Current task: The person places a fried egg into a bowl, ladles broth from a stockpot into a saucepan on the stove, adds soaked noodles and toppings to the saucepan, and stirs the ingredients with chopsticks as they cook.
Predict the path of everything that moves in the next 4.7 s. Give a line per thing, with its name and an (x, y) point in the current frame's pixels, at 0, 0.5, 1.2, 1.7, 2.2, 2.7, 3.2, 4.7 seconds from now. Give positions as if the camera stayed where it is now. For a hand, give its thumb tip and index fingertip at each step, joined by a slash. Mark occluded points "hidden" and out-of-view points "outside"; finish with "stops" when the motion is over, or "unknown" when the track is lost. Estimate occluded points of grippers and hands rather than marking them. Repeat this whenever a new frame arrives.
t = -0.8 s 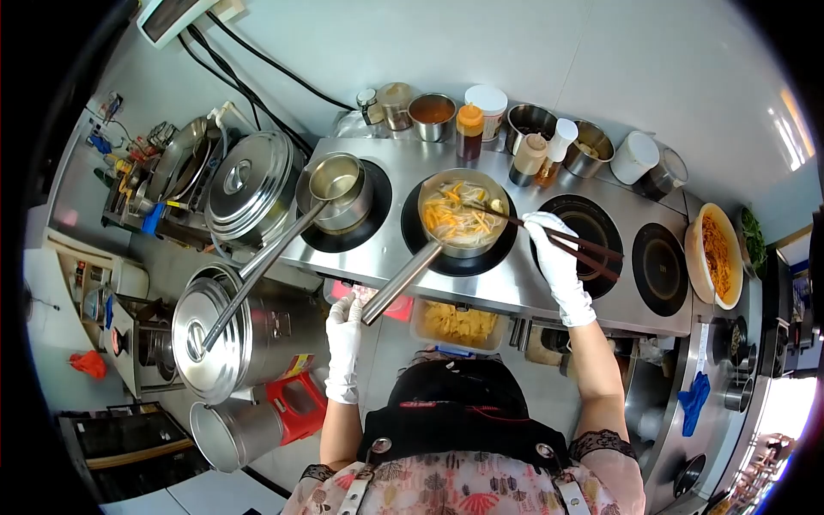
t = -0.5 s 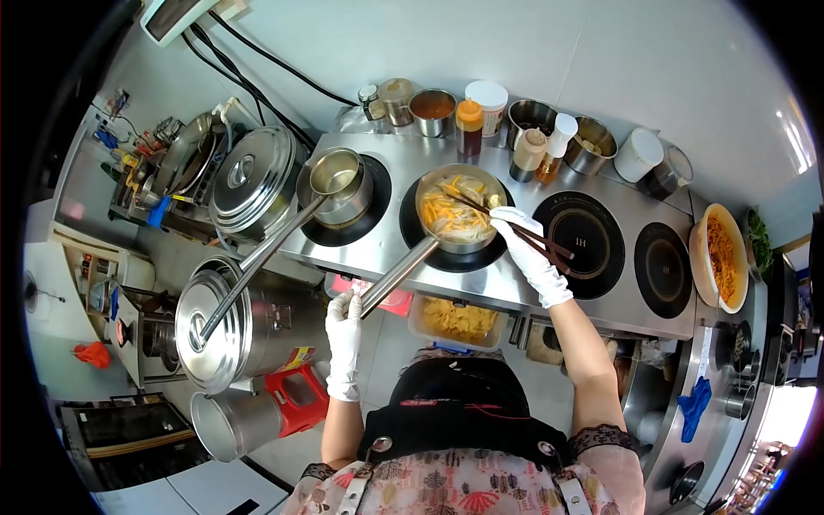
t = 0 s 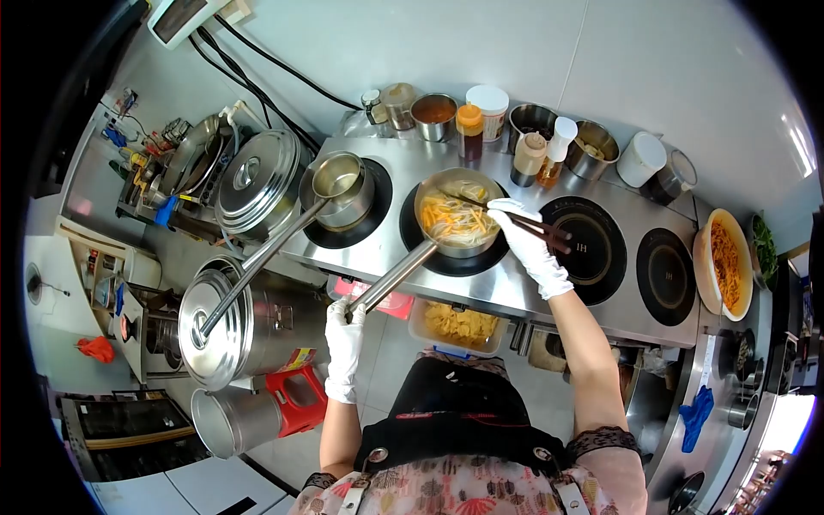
long dark wooden chopsticks: (511, 218) (535, 219) (535, 219) (517, 206) (545, 207) (550, 205) (552, 211) (546, 212)
white noodles with orange toppings: (456, 215) (455, 214) (444, 204) (442, 201) (441, 203) (437, 201) stops
left hand: (359, 307)/(349, 298) (365, 301)/(358, 292) (371, 297)/(371, 290) stops
right hand: (497, 214)/(494, 206) (514, 214)/(511, 212) (516, 212)/(513, 212) (495, 202)/(494, 200) (519, 200)/(526, 206) (523, 197)/(528, 203) (527, 203)/(529, 207) (519, 204)/(521, 204)

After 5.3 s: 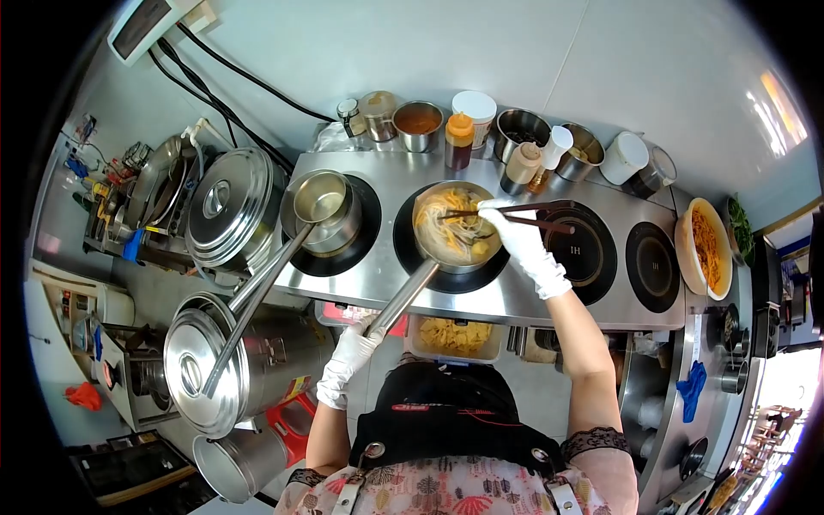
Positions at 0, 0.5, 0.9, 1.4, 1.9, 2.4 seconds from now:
long dark wooden chopsticks: (510, 215) (545, 249) (513, 233) (537, 252) (520, 235) (534, 264)
right hand: (485, 214)/(483, 211) (526, 245)/(521, 241) (495, 229)/(491, 223) (513, 252)/(510, 247) (502, 231)/(498, 223) (515, 260)/(512, 253)

